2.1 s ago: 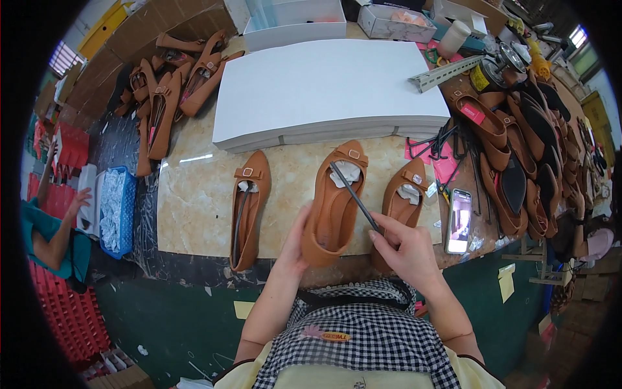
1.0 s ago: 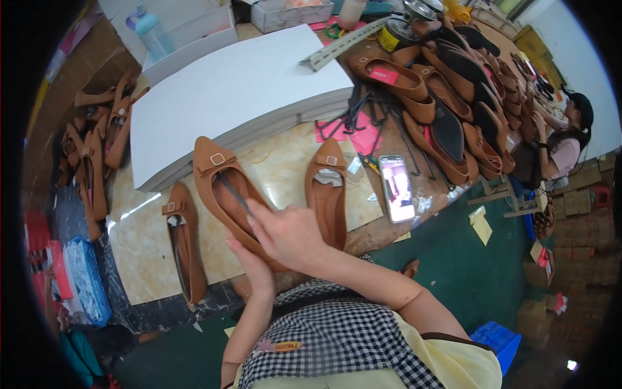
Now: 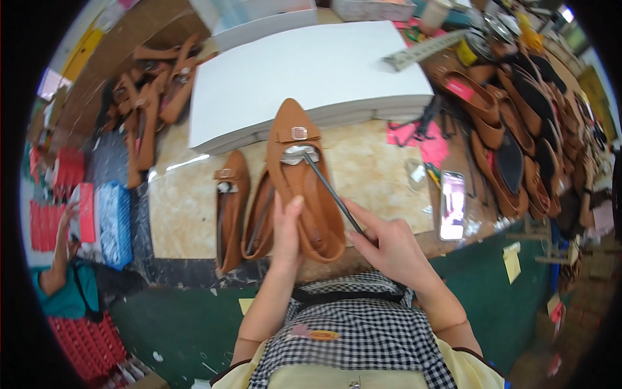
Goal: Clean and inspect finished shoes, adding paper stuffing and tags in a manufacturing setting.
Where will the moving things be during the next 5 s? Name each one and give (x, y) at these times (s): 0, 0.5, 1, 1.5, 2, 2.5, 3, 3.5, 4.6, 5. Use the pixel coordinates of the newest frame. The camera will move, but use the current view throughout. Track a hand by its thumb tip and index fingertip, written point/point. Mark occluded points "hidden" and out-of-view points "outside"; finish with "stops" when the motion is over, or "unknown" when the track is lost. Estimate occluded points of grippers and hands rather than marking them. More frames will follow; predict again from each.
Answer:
brown buckled flat shoe: (229, 212) (229, 212) (229, 212) (186, 199) (214, 201) (258, 203) (262, 207) stops
brown buckled flat shoe: (259, 216) (259, 216) (259, 216) (224, 183) (259, 175) (301, 166) (310, 174) (306, 176) (330, 204) (330, 204)
brown buckled flat shoe: (303, 181) (292, 183) (321, 209) (242, 222) (305, 201) (370, 180) (379, 176) stops
black plastic shoe rod: (260, 224) (260, 224) (260, 224) (277, 213) (295, 201) (315, 188) (324, 179) (327, 187) (368, 189) (356, 238)
black plastic shoe rod: (333, 194) (292, 200) (295, 237) (319, 224) (341, 212) (360, 201) (375, 195) stops
white stuffing paper: hidden hidden hidden hidden hidden hidden hidden hidden (299, 76) (339, 123)
left hand: (298, 202)/(292, 178) (266, 206)/(283, 187) (323, 224)/(309, 202) (211, 239)/(203, 231) (116, 132)/(116, 128) (293, 230)/(285, 208) (300, 182)/(280, 157) (296, 187)/(310, 176) (291, 87)/(282, 57) (345, 173)/(339, 164)
right hand: (352, 235)/(347, 209) (328, 229)/(325, 210) (343, 232)/(339, 209) (354, 205)/(349, 197) (338, 208)/(337, 196) (374, 164)/(385, 136) (335, 211)/(335, 188) (350, 224)/(344, 192) (378, 227)/(379, 207) (391, 201)/(400, 170)

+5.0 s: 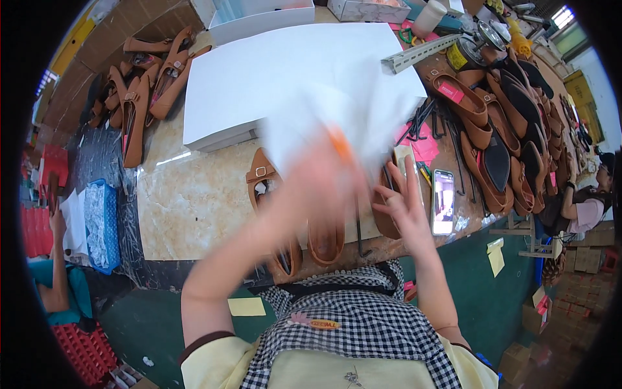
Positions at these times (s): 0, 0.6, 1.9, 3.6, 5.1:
brown buckled flat shoe: (267, 194) (267, 194) (267, 194) (220, 214) hidden
brown buckled flat shoe: (327, 233) (327, 233) (323, 181) (275, 212) hidden
white stuffing paper: (335, 122) (323, 201) (331, 147) (268, 185) hidden
left hand: (347, 171)/(341, 162) (311, 193)/(314, 175) (312, 222)/(295, 186) (219, 218)/(236, 213) (161, 4)/outside
right hand: (389, 198)/(395, 168) (330, 221)/(332, 175) (330, 164)/(336, 134) (340, 199)/(338, 161) (311, 225)/(310, 221)

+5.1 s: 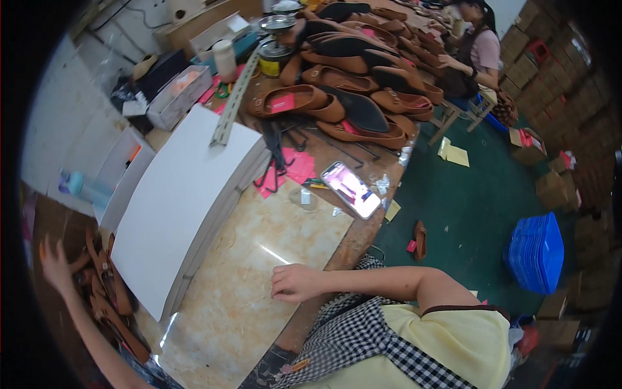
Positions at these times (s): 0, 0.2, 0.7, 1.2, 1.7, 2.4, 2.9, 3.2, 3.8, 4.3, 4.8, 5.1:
brown flat shoe with pink tag: (288, 101) (288, 101) (288, 101) (283, 94) (220, 299) (237, 318) stops
brown flat shoe with pink tag: hidden hidden hidden hidden (348, 110) (290, 251) (290, 251) (290, 251) (290, 251) (290, 251) (326, 256) (317, 251)
white stuffing paper: hidden hidden hidden hidden hidden hidden hidden (190, 199) (313, 246) (305, 241) (306, 192) (342, 253)
left hand: (57, 242)/(45, 231) (166, 217)/(167, 186) (330, 184)/(319, 153) (295, 130)/(302, 135) (234, 316)/(231, 307) (231, 346)/(215, 339) (210, 237)/(197, 219) (182, 204)/(165, 190) (369, 298)/(367, 279) (282, 255)/(277, 240) (315, 265)/(297, 237) (376, 286)/(360, 258)
right hand: (278, 300)/(275, 297) (312, 246)/(305, 245) (339, 108)/(337, 83) (317, 131)/(314, 112) (386, 139)/(386, 132) (354, 197)/(340, 180) (352, 189)/(344, 183) (352, 190)/(342, 183) (326, 229)/(316, 224) (318, 237)/(291, 216) (315, 189)/(304, 177) (348, 244)/(326, 239)

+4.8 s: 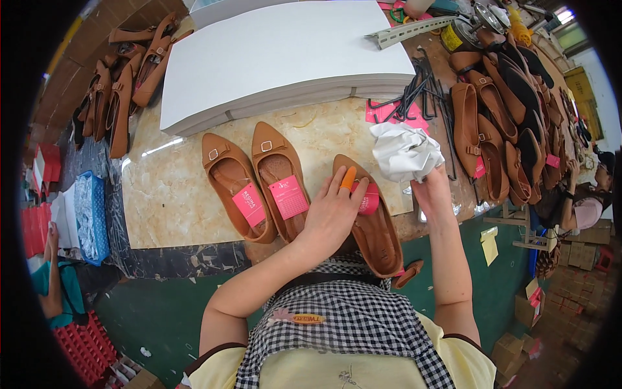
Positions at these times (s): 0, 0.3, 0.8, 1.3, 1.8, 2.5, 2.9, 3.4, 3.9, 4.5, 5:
brown flat shoe with pink tag: (281, 180) (281, 180) (281, 180) (281, 180) (281, 180) (279, 172) (277, 166) (287, 175) stops
brown flat shoe with pink tag: (369, 216) (363, 204) (352, 204) (361, 186) stops
white stuffing paper: (405, 152) (381, 227) (349, 199) (361, 171) stops
white stuffing paper: hidden hidden hidden (276, 51) (346, 190) (273, 178) (267, 157) (276, 155) stops
white stuffing paper: hidden hidden hidden hidden hidden hidden hidden (293, 44) (257, 199) (237, 180) (224, 167)
left hand: (352, 213)/(366, 177) (376, 280)/(388, 245) (367, 273)/(375, 249) (282, 54)/(270, 29) (345, 226)/(350, 213) (334, 249)/(312, 213) (334, 247)/(312, 223) (289, 55)/(285, 32) (245, 179)/(230, 161) (298, 245)/(273, 217) (257, 233)/(240, 204)
right hand: (417, 158)/(416, 139) (393, 225)/(383, 203) (358, 197)/(356, 161) (390, 180)/(397, 149) (356, 174)/(344, 168) (292, 178)/(284, 162) (275, 159)/(273, 127) (316, 204)/(320, 161) (292, 187)/(307, 139) (237, 186)/(225, 174) (273, 144)/(274, 121)

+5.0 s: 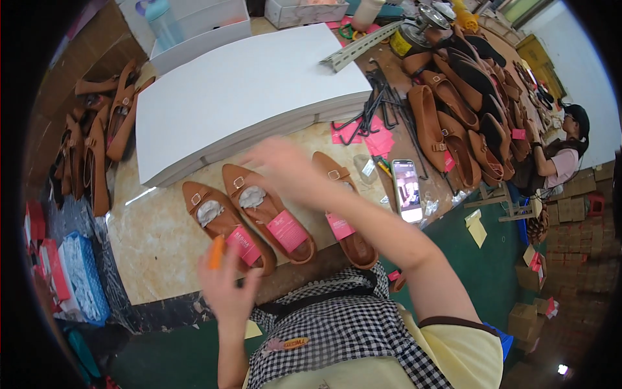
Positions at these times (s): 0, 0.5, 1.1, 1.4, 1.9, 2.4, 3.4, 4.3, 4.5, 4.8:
brown flat shoe with pink tag: (227, 228) (213, 232) (228, 191) (232, 196) (192, 242) (173, 256) stops
brown flat shoe with pink tag: (268, 214) (268, 214) (268, 214) (268, 214) (268, 214) (252, 230) (221, 227) (200, 240) stops
brown flat shoe with pink tag: (345, 212) (345, 212) (345, 212) (345, 212) (345, 212) (345, 212) (345, 212) (265, 236) (245, 216) (253, 221)
white stuffing paper: (337, 192) (337, 192) (337, 192) (337, 192) (337, 192) (337, 192) (337, 192) (248, 210) (235, 193) (245, 194)
white stuffing paper: (252, 197) (252, 197) (252, 197) (252, 197) (252, 197) (242, 201) (213, 192) hidden hidden hidden
white stuffing paper: (209, 212) (195, 202) (217, 162) (218, 168) (174, 214) hidden hidden hidden hidden hidden
black plastic shoe rod: hidden (398, 95) (260, 202) (246, 195) (198, 255) hidden hidden (167, 269) stops
black plastic shoe rod: hidden hidden hidden hidden hidden (382, 116) (228, 240) (193, 252) stops
black plastic shoe rod: hidden hidden hidden hidden hidden hidden hidden (308, 178) (275, 225) (271, 210)
left hand: (253, 269)/(232, 245) (190, 251)/(226, 231) (200, 223)/(239, 200) (206, 233)/(242, 207) (175, 247)/(198, 238) (238, 234)/(270, 223) (213, 229)/(233, 228) (263, 243)/(280, 228) (247, 228)/(257, 215) (260, 230)/(264, 210)
right hand: (251, 183)/(248, 161) (398, 121)/(392, 120) (297, 235)/(283, 218) (273, 224)/(264, 202) (363, 137)/(362, 130) (384, 142)/(384, 138) (330, 167)/(323, 160) (335, 219)/(323, 197) (313, 250)/(297, 236) (296, 235)/(288, 218)

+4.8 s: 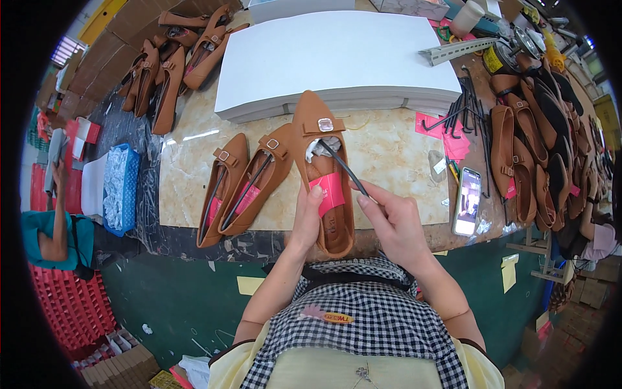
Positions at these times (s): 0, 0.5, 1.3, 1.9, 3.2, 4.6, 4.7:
brown flat shoe with pink tag: (323, 175) (315, 191) hidden hidden hidden hidden hidden
black plastic shoe rod: (345, 169) (327, 204) hidden hidden hidden hidden hidden
nested bunch of brown flat shoes: hidden hidden (549, 117) (549, 117) (564, 77) (354, 167) (356, 169)
left hand: (324, 187)/(332, 172) (311, 191)/(316, 176) (174, 27)/(171, 16) (439, 155)/(458, 136) (402, 188)/(417, 156) (320, 152)/(315, 142) (316, 154)/(301, 139)
right hand: (362, 200)/(358, 183) (358, 222)/(347, 199) (454, 212)/(451, 197) (549, 199)/(570, 172) (559, 101)/(576, 87) (383, 170)/(380, 166) (381, 171)/(377, 168)

